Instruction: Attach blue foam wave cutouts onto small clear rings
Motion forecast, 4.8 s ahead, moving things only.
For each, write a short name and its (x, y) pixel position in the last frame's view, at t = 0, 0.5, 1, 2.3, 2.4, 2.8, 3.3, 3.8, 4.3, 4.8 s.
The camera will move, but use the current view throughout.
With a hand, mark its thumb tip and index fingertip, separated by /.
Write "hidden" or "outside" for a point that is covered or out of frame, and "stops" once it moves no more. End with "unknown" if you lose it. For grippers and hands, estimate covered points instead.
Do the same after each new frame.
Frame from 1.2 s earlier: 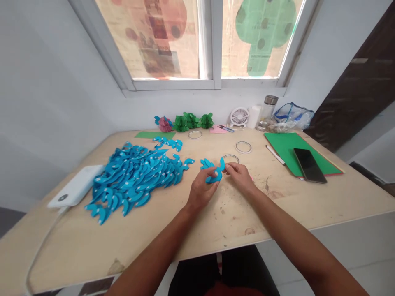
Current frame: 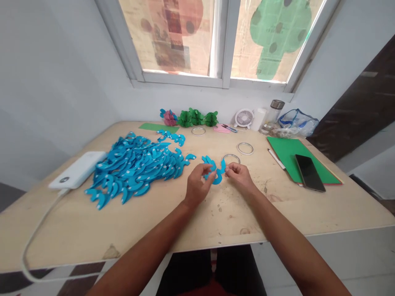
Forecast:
thin white tape roll: (231, 160) (231, 160) (231, 160) (231, 160) (232, 159) (230, 154) stops
pink thread snips: (250, 180) (250, 180) (250, 180) (242, 170) (242, 167) (249, 160) (241, 155) stops
left hand: (214, 173)/(213, 170) (218, 175)/(218, 165) (218, 177)/(219, 167) (230, 171)/(231, 171) (230, 170)/(231, 171) (229, 163)/(229, 164) (230, 161)/(230, 155) stops
right hand: (225, 170)/(226, 173) (221, 172)/(222, 175) (221, 170)/(221, 178) (240, 172)/(241, 172) (240, 170)/(241, 170) (246, 154)/(245, 155) (238, 158)/(235, 157) stops

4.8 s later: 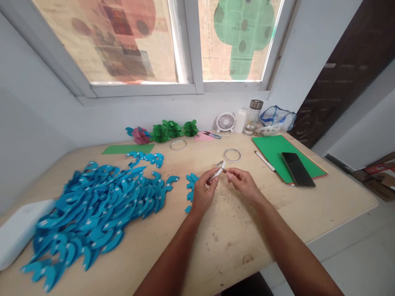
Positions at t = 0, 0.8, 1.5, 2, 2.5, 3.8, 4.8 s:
thin white tape roll: (219, 169) (215, 176) (215, 176) (215, 176) (214, 177) stops

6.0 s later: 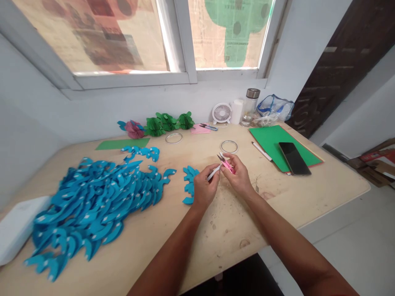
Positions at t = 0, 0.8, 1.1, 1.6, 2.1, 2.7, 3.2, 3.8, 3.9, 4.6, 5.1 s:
right hand: (222, 169)/(222, 156) (223, 168)/(226, 154) (223, 167)/(227, 155) (221, 167)/(222, 165) (221, 168)/(223, 161) (219, 169)/(222, 162) (219, 170)/(221, 163) (219, 171)/(220, 163) (219, 171)/(220, 162) stops

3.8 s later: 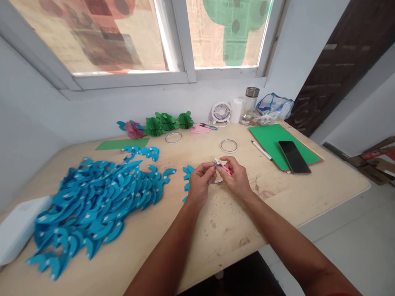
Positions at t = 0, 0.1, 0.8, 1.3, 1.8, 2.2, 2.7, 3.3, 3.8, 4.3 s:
pink thread snips: (225, 169) (225, 170) (226, 169) (225, 170) (225, 169) (225, 169) (227, 167) (226, 168) (221, 173) (219, 176)
left hand: (216, 167)/(216, 166) (216, 167)/(216, 166) (216, 168)/(216, 166) (216, 167)/(215, 166) (217, 169)/(216, 167) (218, 169)/(217, 168) (217, 168)/(216, 165) (211, 172)/(211, 158) (210, 169)/(213, 164) (210, 171)/(215, 168)
right hand: (219, 170)/(220, 162) (219, 170)/(220, 161) (219, 169)/(221, 159) (217, 171)/(220, 158) (218, 171)/(220, 159) (217, 171)/(219, 159) (220, 169)/(222, 157) (220, 168)/(223, 157) (216, 175)/(215, 161) (215, 177)/(211, 164)

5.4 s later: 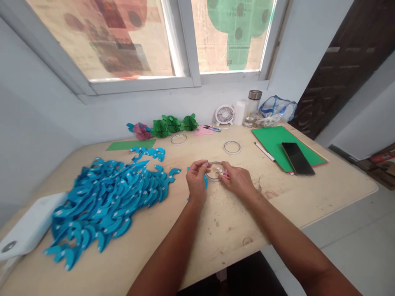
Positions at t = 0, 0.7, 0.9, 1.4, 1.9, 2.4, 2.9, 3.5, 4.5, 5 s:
pink thread snips: (225, 175) (229, 183) stops
left hand: (207, 164)/(207, 163) (213, 166)/(214, 165) (216, 167)/(217, 166) (219, 168)/(219, 167) (219, 169)/(219, 168) (221, 168)/(220, 167) (219, 168)/(220, 168) (220, 169)/(219, 169) stops

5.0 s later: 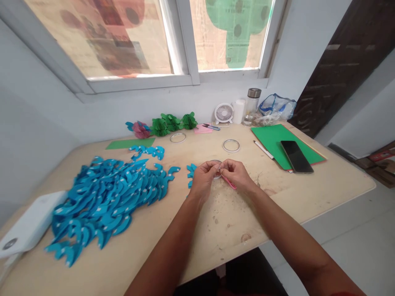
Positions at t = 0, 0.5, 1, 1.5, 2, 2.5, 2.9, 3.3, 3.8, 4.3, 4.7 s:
left hand: (221, 165)/(219, 167) (197, 156)/(196, 157) (190, 174)/(188, 167) (196, 192)/(199, 180) (197, 190)/(199, 178) (201, 190)/(206, 175) (201, 191)/(205, 176) (202, 189)/(204, 176) (202, 183)/(198, 170) (205, 188)/(208, 175) (205, 187)/(205, 174)

